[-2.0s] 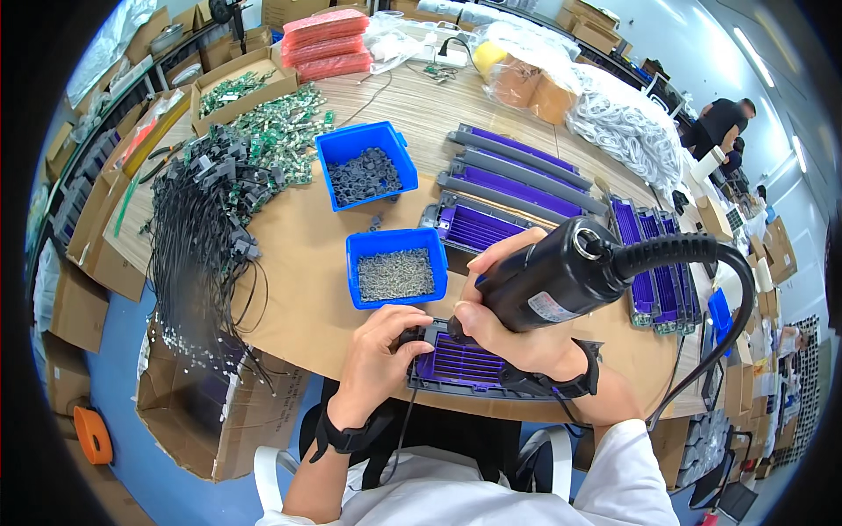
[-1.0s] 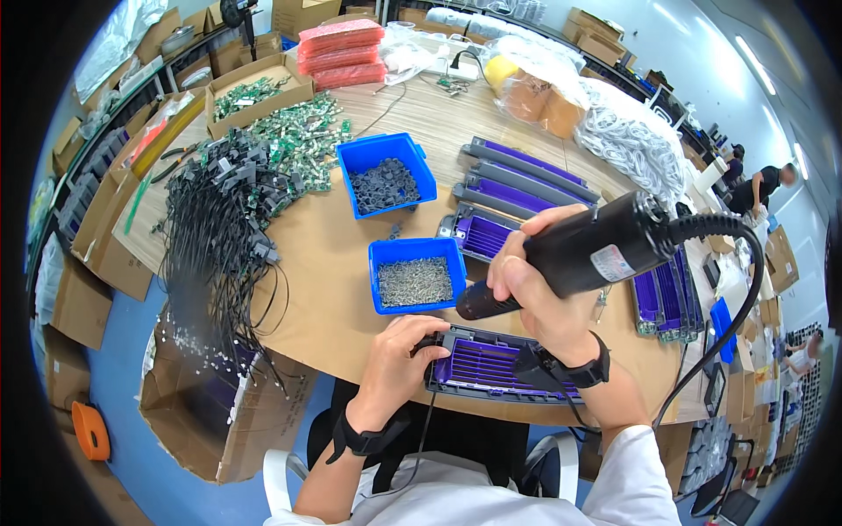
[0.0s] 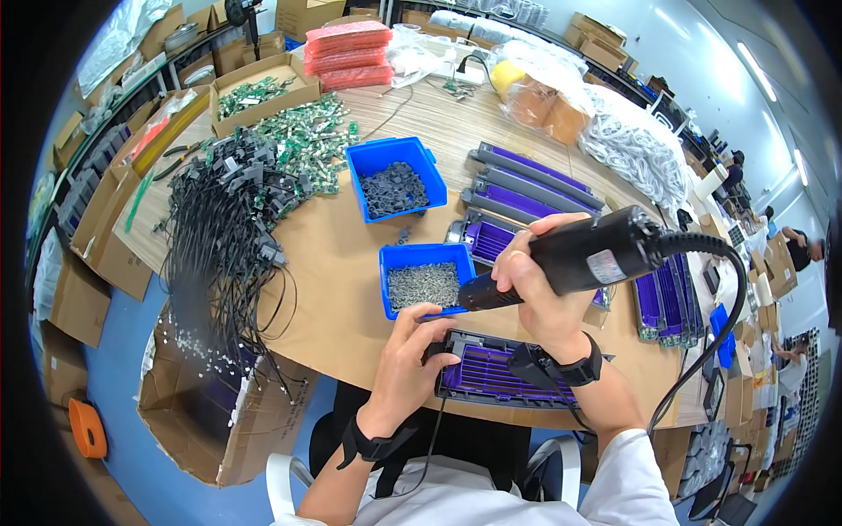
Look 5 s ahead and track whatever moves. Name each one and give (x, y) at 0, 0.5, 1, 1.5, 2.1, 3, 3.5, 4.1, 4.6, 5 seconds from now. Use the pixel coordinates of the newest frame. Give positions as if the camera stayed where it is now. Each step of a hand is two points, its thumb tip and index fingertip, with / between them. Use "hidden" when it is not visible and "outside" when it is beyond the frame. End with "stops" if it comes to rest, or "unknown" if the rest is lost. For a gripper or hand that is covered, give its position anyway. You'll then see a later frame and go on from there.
black electric screwdriver: (568, 259) (571, 260) (573, 262) (573, 264) (570, 262) (541, 284) (529, 284) (519, 287) (528, 341) (589, 397)
left hand: (453, 359)/(454, 324) (456, 359)/(453, 311) (456, 361)/(453, 313) (456, 360)/(453, 314) (456, 360)/(455, 318) (453, 358)/(449, 331) (454, 358)/(451, 331) (449, 352)/(450, 329) (462, 363)/(456, 334) (453, 376)/(465, 360)
right hand: (507, 256)/(533, 221) (517, 255)/(542, 218) (515, 258)/(542, 219) (509, 264)/(535, 228) (507, 264)/(534, 226) (460, 309)/(483, 263) (447, 328)/(463, 285) (449, 331)/(463, 288) (528, 357)/(538, 329) (585, 393)/(581, 377)

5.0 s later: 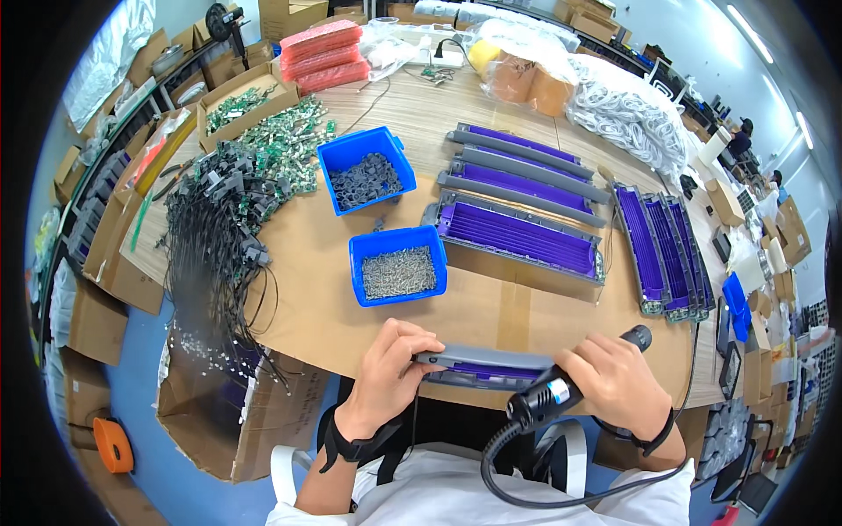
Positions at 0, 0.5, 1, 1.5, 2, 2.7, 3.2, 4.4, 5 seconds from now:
black electric screwdriver: (576, 380) (576, 403) (617, 371) (690, 245) (586, 254) (609, 372) (586, 393) (594, 379) (508, 303)
purple and gray grille housing: (497, 368) (502, 376) (519, 351) (665, 262) (665, 251) stops
purple and gray grille housing: (518, 238) (518, 238) (518, 238) (518, 238) (518, 238) (550, 311) (527, 335) (531, 346) (530, 354)
small gray switch with black cable: hidden hidden hidden hidden hidden (259, 255) (266, 251) (224, 470) (434, 324)
left hand: (433, 360)/(439, 343) (413, 372)/(441, 357) (456, 378)/(402, 270) (495, 392)/(511, 364) (488, 380)/(494, 365) (261, 276)/(258, 269) (267, 255)/(247, 251) (198, 459)/(168, 410) (439, 326)/(435, 308)
right hand: (573, 376)/(566, 359) (566, 391)/(564, 378) (605, 368)/(615, 349) (680, 252)/(695, 245) (587, 268)/(597, 245) (605, 381)/(599, 358) (580, 392)/(575, 379) (593, 386)/(597, 357) (524, 318)/(520, 292)

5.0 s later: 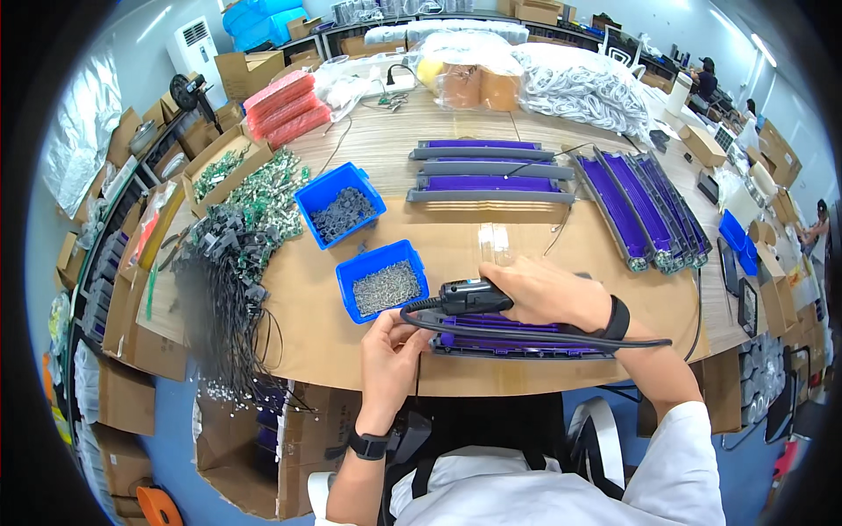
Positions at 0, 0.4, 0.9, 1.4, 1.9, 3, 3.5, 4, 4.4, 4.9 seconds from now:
black electric screwdriver: (489, 295) (469, 287) (456, 290) (453, 304) (456, 292) (429, 303) (439, 243) (466, 223) stops
purple and gray grille housing: (520, 337) (517, 345) (517, 345) (517, 345) (518, 342) (493, 350) (475, 347) (471, 343) stops
small gray switch with black cable: (424, 329) (440, 325) (435, 341) (440, 348) (444, 333) (424, 340) (415, 342) stops
left hand: (430, 330)/(423, 314) (441, 332)/(437, 320) (431, 329)/(428, 313) (445, 341)/(437, 319) (443, 343)/(439, 311) (423, 349)/(418, 325) (416, 349)/(412, 324) stops
right hand: (508, 305)/(498, 281) (472, 316)/(472, 277) (464, 306)/(460, 279) (463, 323)/(456, 291) (457, 314)/(458, 283) (439, 324)/(424, 286) (423, 282)/(420, 241) (405, 249)/(417, 212) (412, 246)/(425, 209) (411, 247)/(424, 209)

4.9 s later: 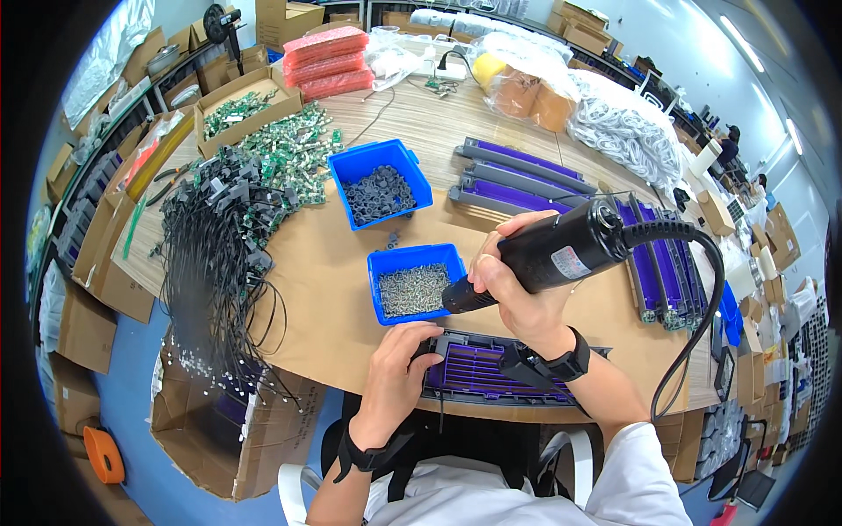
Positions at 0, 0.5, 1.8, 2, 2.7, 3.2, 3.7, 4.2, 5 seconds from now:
black electric screwdriver: (545, 258) (553, 255) (561, 257) (556, 256) (554, 258) (553, 259) (567, 261) (562, 261) (560, 254)
left hand: (433, 356)/(437, 331) (434, 356)/(437, 329) (441, 357)/(437, 309) (440, 358)/(436, 308) (440, 357)/(439, 312) (440, 356)/(441, 313) (440, 358)/(439, 316) stops
right hand: (480, 261)/(506, 224) (488, 256)/(513, 219) (508, 254)/(535, 209) (503, 255)/(532, 212) (492, 259)/(516, 219) (488, 262)/(513, 221) (501, 265)/(528, 220) (496, 268)/(521, 225) (500, 257)/(519, 217)

